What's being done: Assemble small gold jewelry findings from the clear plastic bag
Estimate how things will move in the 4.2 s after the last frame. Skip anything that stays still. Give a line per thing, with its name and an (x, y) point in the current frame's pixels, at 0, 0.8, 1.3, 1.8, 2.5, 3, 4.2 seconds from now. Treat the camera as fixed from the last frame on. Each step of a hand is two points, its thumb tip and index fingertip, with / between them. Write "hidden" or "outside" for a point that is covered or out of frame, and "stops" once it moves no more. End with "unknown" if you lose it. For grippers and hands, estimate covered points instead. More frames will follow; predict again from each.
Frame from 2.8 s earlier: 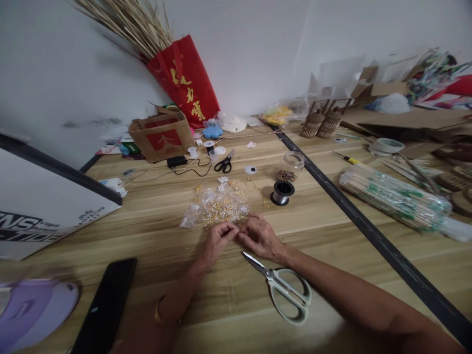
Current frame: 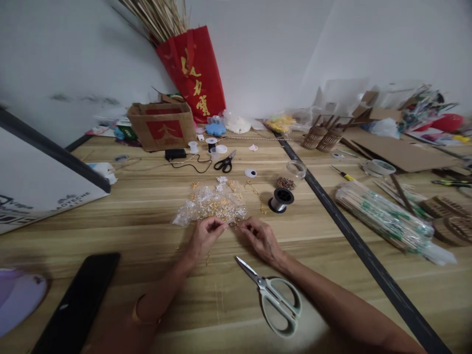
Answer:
thin clear thread with small gold beads: (232, 225) (244, 222) (253, 215) (256, 213) (255, 216) (254, 220) (245, 225)
left hand: (227, 226)/(225, 229) (225, 230)/(227, 232) (228, 230)/(230, 234) (229, 231)/(230, 235) (228, 231)/(229, 234) (250, 249)/(256, 249) (254, 235)/(250, 221)
right hand: (243, 230)/(241, 233) (246, 223)/(245, 226) (253, 213)/(253, 216) (256, 210)/(257, 213) (256, 210)/(258, 214) (253, 214)/(254, 216) (246, 223)/(246, 227)

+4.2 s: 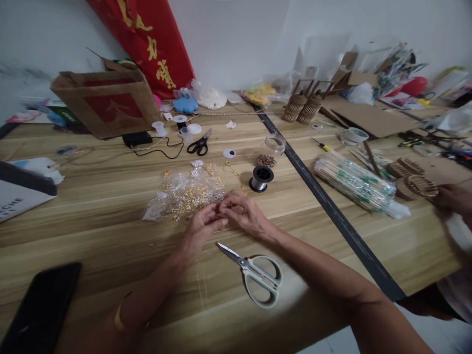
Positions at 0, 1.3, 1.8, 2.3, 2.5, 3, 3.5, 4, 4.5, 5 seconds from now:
thin clear thread with small gold beads: (221, 211) (224, 228) (226, 225) (228, 226) (228, 225) (227, 224) (228, 223) (229, 222) (228, 219) (208, 225)
left hand: (230, 221)/(227, 206) (206, 219)/(207, 223) (206, 218)/(204, 223) (207, 219)/(206, 223) (208, 219)/(207, 223) (204, 216)/(204, 220) (203, 215)/(203, 218) (204, 215)/(204, 218) (208, 223)/(206, 227) (208, 225)/(210, 228)
right hand: (221, 210)/(221, 213) (243, 230)/(243, 233) (244, 226)/(246, 228) (248, 226)/(250, 229) (250, 225)/(251, 227) (252, 223)/(253, 226) (253, 221)/(255, 224) (254, 221)/(255, 223) (252, 213)/(252, 215) (201, 236)/(201, 219)

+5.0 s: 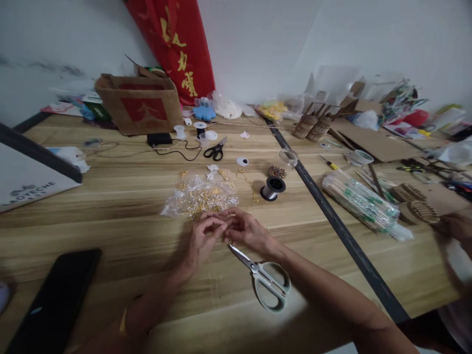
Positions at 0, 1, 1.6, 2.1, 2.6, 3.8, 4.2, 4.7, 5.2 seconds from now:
right hand: (223, 234)/(221, 219) (227, 227)/(227, 230) (228, 227)/(228, 229) (228, 227)/(227, 230) (233, 221)/(232, 224) stops

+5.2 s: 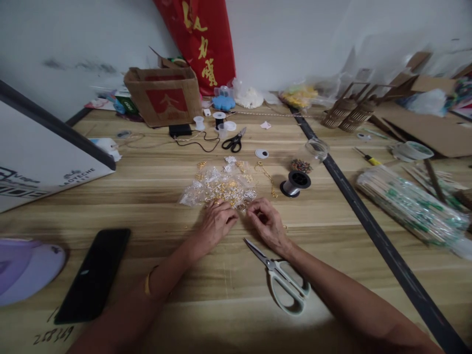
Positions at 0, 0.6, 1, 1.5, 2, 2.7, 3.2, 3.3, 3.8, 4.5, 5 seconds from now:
left hand: (237, 218)/(236, 222) (234, 215)/(236, 218) (235, 218)/(234, 222) (234, 215)/(233, 219) (229, 206)/(231, 208) (231, 214)/(231, 217) (233, 216)/(232, 220) stops

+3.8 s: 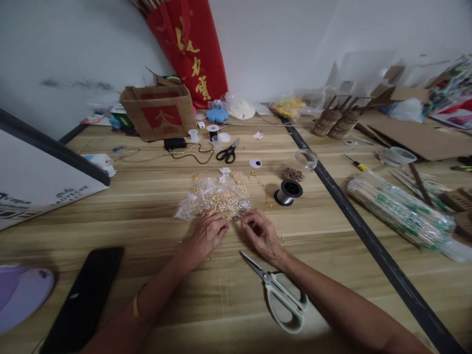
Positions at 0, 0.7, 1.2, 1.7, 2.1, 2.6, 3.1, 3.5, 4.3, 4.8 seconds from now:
thin clear thread with small gold beads: (241, 221) (242, 221) (243, 221) (242, 225) (247, 219) (247, 218) (242, 226) (228, 245) stops
left hand: (227, 227)/(227, 232) (229, 229)/(226, 234) (229, 227)/(227, 234) (229, 225)/(231, 228) (232, 227)/(240, 224) (234, 229)/(234, 233) (236, 231)/(234, 236) stops
right hand: (245, 225)/(243, 228) (246, 223)/(246, 226) (246, 222)/(246, 226) (245, 228)/(244, 230) (250, 220)/(250, 224) (249, 220)/(249, 226) (246, 229)/(244, 230) (231, 254)/(232, 260) (230, 258)/(229, 259) (231, 255)/(231, 256)

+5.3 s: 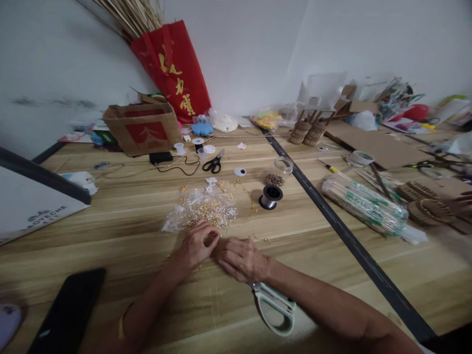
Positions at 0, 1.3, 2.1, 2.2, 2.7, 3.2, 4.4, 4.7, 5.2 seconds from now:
thin clear thread with small gold beads: (218, 248) (223, 242) stops
left hand: (216, 234)/(218, 238) (224, 242)/(218, 239) stops
right hand: (220, 262)/(219, 262) (229, 244)/(227, 246) stops

